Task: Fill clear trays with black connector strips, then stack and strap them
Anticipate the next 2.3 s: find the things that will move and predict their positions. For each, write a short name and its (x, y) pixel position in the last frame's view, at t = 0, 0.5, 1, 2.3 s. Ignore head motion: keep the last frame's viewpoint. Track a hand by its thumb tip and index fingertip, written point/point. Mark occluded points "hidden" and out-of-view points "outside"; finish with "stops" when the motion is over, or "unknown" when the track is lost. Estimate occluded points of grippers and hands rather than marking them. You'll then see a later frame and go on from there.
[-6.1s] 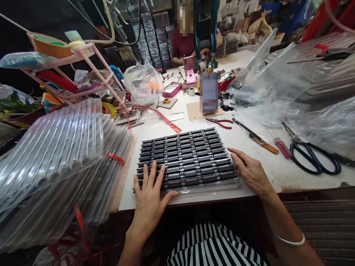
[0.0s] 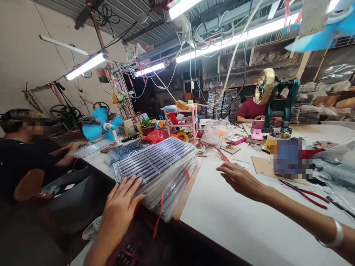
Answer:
clear tray of black connector strips: (154, 159) (150, 174) (209, 169) (256, 218)
right hand: (225, 174)/(217, 171) (194, 162)/(186, 153) (284, 185)/(276, 180) unknown

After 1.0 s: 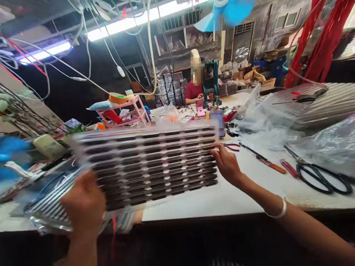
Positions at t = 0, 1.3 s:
clear tray of black connector strips: (153, 164) (200, 185)

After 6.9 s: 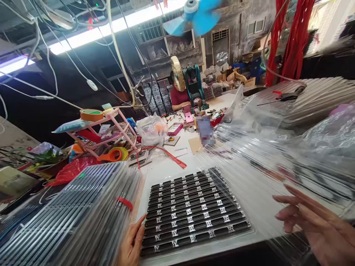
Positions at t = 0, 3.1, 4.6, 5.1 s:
clear ribbed plastic tray: hidden (104, 167) (193, 205) (194, 206)
left hand: (144, 226)/(146, 215) outside/(75, 262) (148, 216)/(148, 205) (149, 218)/(149, 207)

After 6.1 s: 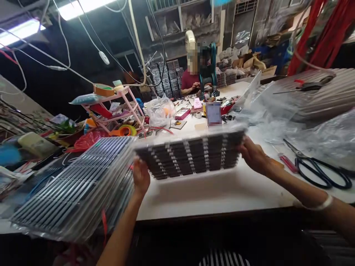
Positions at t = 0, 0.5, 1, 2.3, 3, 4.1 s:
clear tray of black connector strips: (191, 154) (200, 182) (195, 177) (197, 175) stops
clear ribbed plastic tray: hidden (202, 181) (198, 178) (78, 173) stops
left hand: (143, 162)/(147, 159) (161, 170)/(160, 178) (158, 185)/(158, 178) (161, 196)/(159, 181) (211, 217)/(204, 187) (151, 181)/(152, 175)
right hand: (238, 149)/(237, 152) (227, 162)/(237, 170) (229, 178)/(227, 168) (234, 174)/(233, 166) (236, 174)/(233, 165) (238, 173)/(233, 164)

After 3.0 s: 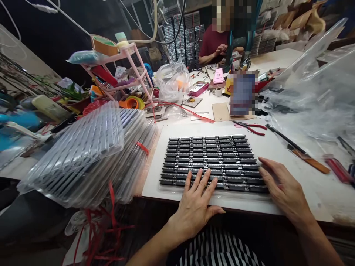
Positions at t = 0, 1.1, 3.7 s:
clear ribbed plastic tray: (78, 146) (78, 146) (213, 165)
left hand: (221, 210)/(217, 178) (158, 161)/(159, 154) (79, 191)/(75, 176)
right hand: (262, 170)/(258, 158) (264, 170)/(259, 158) (242, 152)/(236, 143)

